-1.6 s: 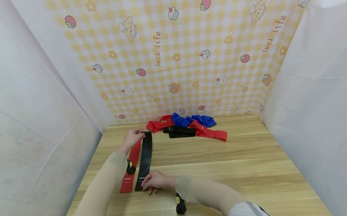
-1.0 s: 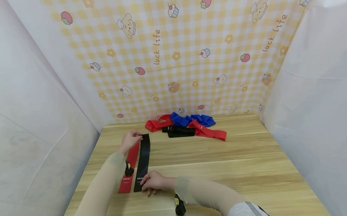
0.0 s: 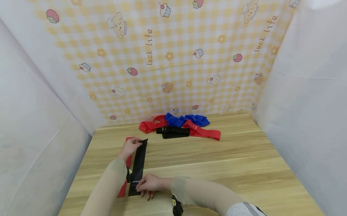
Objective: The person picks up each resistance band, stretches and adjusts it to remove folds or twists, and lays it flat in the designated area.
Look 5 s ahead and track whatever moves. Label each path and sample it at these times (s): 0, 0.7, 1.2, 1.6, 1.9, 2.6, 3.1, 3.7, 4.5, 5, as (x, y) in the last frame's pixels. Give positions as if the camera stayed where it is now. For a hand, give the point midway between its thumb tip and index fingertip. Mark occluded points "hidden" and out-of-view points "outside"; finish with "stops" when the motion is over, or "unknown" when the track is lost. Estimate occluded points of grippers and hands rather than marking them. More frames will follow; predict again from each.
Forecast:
black resistance band: (139, 165) (141, 165) (150, 154) stops
red resistance band: (203, 133) (203, 133) (203, 133) (203, 133) (203, 133) (203, 133) (203, 133) (205, 133) (196, 126) (191, 124)
left hand: (139, 143) (138, 142) (146, 140) (165, 131) (176, 130) (189, 132) (193, 128) (191, 125) (182, 109) (167, 110)
right hand: (134, 193) (134, 194) (159, 170) (184, 144) (192, 138) (192, 138) (192, 137) (193, 137) (194, 137) (204, 132)

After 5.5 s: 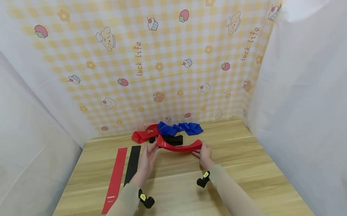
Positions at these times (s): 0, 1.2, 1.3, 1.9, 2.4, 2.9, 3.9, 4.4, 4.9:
red resistance band: (179, 148) (177, 159) (176, 159) (176, 158) (176, 158) (175, 159) (166, 158) (165, 158) (162, 161)
left hand: (149, 142) (146, 167) (146, 167) (146, 164) (147, 163) (146, 163) (136, 166) (140, 175) (141, 186)
right hand: (199, 143) (200, 151) (200, 151) (200, 151) (200, 150) (198, 147) (189, 139) (184, 135) (180, 136)

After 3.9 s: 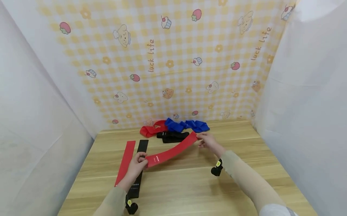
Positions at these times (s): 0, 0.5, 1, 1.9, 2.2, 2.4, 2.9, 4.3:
red resistance band: (173, 152) (173, 153) (168, 156) (158, 158) (155, 159) (152, 160) (147, 159) (142, 159)
left hand: (145, 159) (148, 167) (149, 177) (147, 191) (147, 192) (146, 192) (145, 194) (143, 195)
right hand: (195, 136) (191, 132) (187, 132) (170, 132) (167, 133) (164, 134) (157, 135) (152, 141)

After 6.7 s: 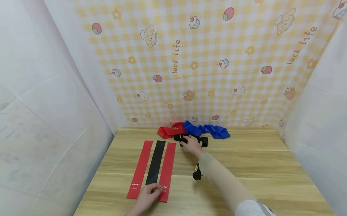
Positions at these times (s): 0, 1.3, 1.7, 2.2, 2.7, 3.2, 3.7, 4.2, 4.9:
black resistance band: (197, 141) (188, 140) (194, 138) (193, 130) (195, 130) (193, 128) (195, 140) (198, 155) (192, 158)
left hand: (162, 191) (175, 165) (183, 157) (188, 152) (188, 148) (180, 143) (165, 138) (169, 145) (167, 147)
right hand: (181, 140) (190, 129) (192, 121) (192, 112) (190, 110) (196, 113) (213, 128) (222, 155) (215, 165)

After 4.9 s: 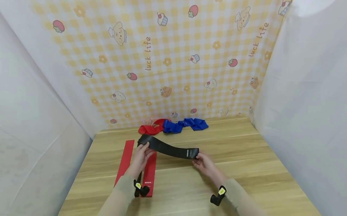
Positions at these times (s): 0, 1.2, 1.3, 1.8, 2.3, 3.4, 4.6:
black resistance band: (169, 150) (166, 155) (166, 155) (163, 154) (163, 156) (163, 157) (163, 161)
left hand: (146, 143) (140, 151) (140, 151) (139, 148) (141, 144) (146, 138) (156, 137)
right hand: (194, 156) (192, 157) (192, 158) (190, 163) (186, 171) (177, 182) (165, 189)

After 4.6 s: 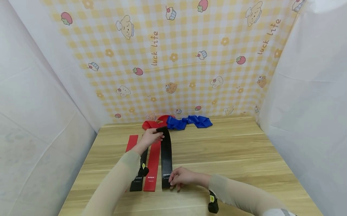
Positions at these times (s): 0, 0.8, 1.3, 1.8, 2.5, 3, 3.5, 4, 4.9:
left hand: (161, 133) (165, 137) (165, 140) (164, 141) (164, 144) (166, 143) (164, 141) (165, 143) (156, 134)

